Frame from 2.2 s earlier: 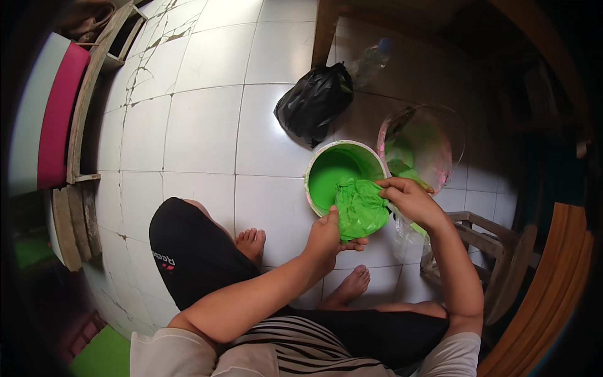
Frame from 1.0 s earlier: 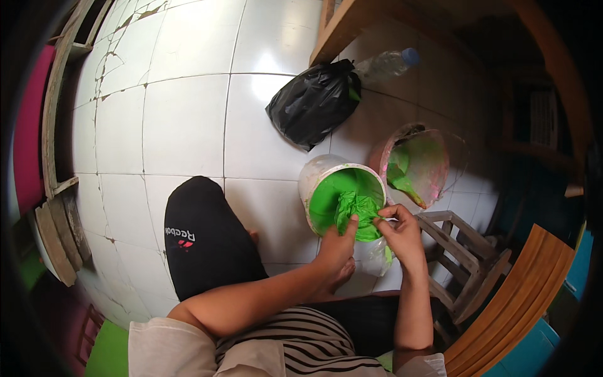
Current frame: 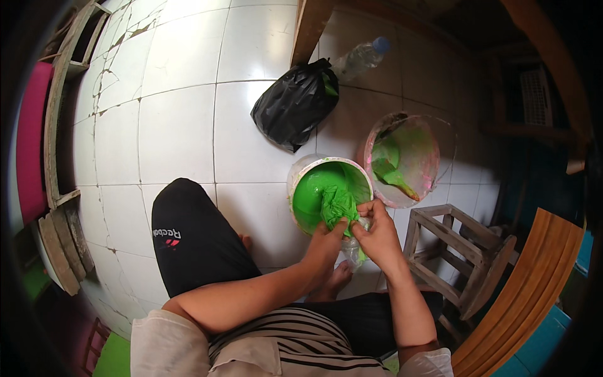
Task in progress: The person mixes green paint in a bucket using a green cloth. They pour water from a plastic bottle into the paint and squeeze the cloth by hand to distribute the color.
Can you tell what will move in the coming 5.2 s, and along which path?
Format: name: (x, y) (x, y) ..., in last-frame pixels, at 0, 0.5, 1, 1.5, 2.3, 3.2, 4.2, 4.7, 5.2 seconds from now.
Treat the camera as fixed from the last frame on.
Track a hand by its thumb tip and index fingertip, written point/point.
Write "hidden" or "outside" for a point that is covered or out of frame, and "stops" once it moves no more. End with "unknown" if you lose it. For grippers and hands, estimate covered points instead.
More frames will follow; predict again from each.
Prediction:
green paint-coated plastic bag: (342, 213) (345, 211) (337, 209) (338, 208) (340, 207) (341, 200) (340, 199) (343, 208) (345, 207)
left hand: (339, 221)/(341, 220) (339, 218)/(349, 222) (344, 216)/(350, 220) (344, 221)/(346, 224) (356, 227)/(356, 224) (357, 228)/(355, 225) (360, 233)/(354, 225) (359, 229)/(352, 224) (362, 232)/(354, 231)
right hand: (354, 224)/(361, 210) (356, 220)/(361, 212) (357, 225)/(355, 220) (348, 219)/(349, 231) (342, 218)/(341, 228) (340, 200)/(339, 210) (339, 199)/(345, 209) (337, 190)/(336, 208) (341, 191)/(341, 200)

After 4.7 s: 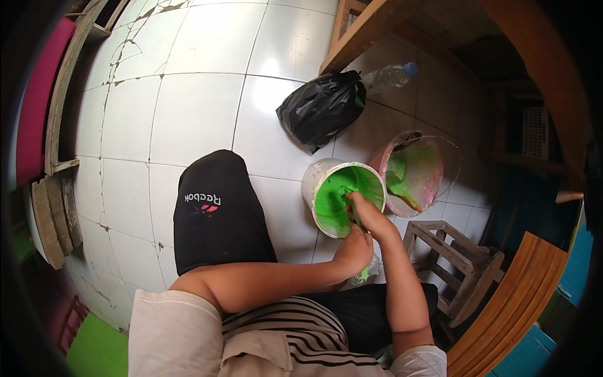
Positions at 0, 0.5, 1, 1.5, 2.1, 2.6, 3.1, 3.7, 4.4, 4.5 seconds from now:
left hand: (367, 232)/(359, 227) (370, 234)/(361, 233) (370, 239)/(362, 241) (368, 239)/(360, 240) (374, 235)/(363, 236) (370, 234)/(361, 236) (368, 236)/(362, 239) (371, 223)/(367, 224) (363, 225)/(360, 226) (363, 225)/(358, 226)
right hand: (350, 194)/(345, 211) (352, 195)/(350, 204) (358, 189)/(353, 203) (353, 195)/(360, 204) (357, 198)/(363, 195) (358, 200)/(363, 194) (357, 200)/(360, 193) (368, 216)/(368, 227) (356, 220)/(345, 223) (355, 220)/(346, 224)

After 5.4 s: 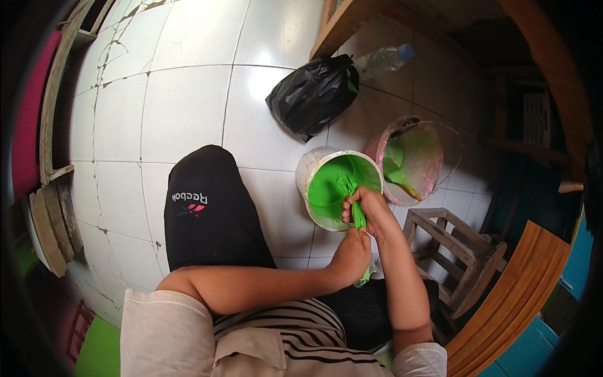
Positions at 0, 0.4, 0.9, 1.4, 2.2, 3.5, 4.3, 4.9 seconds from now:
green paint-coated plastic bag: (357, 212) (349, 202) (349, 204) (350, 206) (352, 208) (355, 207) (357, 214) (356, 215)
left hand: (365, 228)/(359, 235) (352, 213)/(355, 221) (356, 215)/(357, 217) (355, 215)/(355, 220) (359, 219)/(357, 228) (364, 225)/(357, 233) stops
right hand: (354, 196)/(348, 200) (357, 199)/(338, 209) (351, 201)/(346, 211) (348, 195)/(345, 202) (350, 186)/(343, 194) (350, 178)/(345, 192) stops

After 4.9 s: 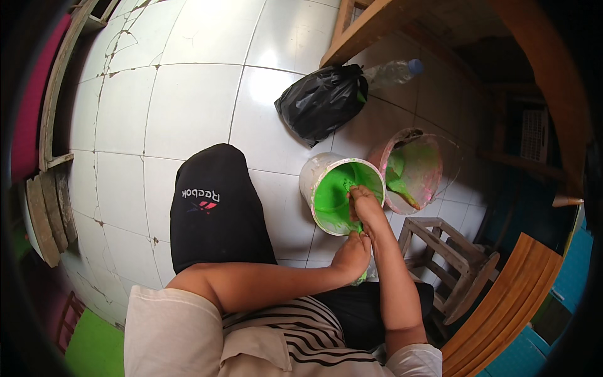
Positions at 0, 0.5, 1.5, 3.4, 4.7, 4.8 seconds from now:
green paint-coated plastic bag: (357, 221) (353, 208) (353, 203) (353, 216) (353, 222) (353, 223)
left hand: (364, 234)/(357, 241) (354, 219)/(359, 228) (353, 209)/(361, 215) (364, 231)/(360, 228) (361, 236)/(356, 232) (360, 237)/(354, 233)
right hand: (353, 186)/(347, 196) (360, 202)/(350, 211) (356, 209)/(346, 212) (351, 190)/(350, 199) (348, 193)/(352, 197) (348, 195)/(353, 199)

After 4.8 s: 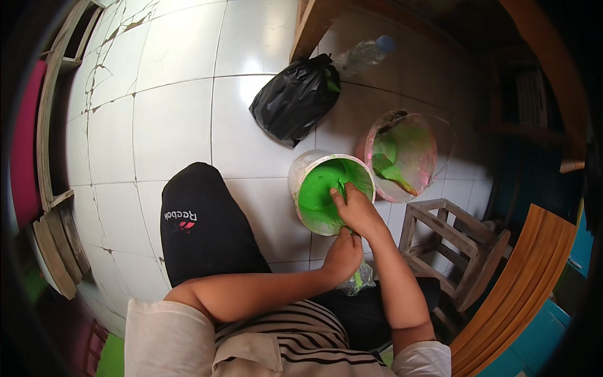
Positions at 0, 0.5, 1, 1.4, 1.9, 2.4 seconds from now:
green paint-coated plastic bag: (347, 219) (357, 210) (445, 187) (407, 148) (383, 146) (370, 143)
left hand: (355, 233)/(350, 229) (367, 241)/(356, 231) (369, 253)/(365, 236) (372, 268)/(372, 258) (373, 261)/(374, 254) (367, 257)/(369, 251)
right hand: (336, 192)/(343, 194) (356, 210)/(363, 201) (450, 183)/(454, 174) (424, 149)/(430, 145) (397, 147)/(400, 142) (380, 136)/(385, 135)

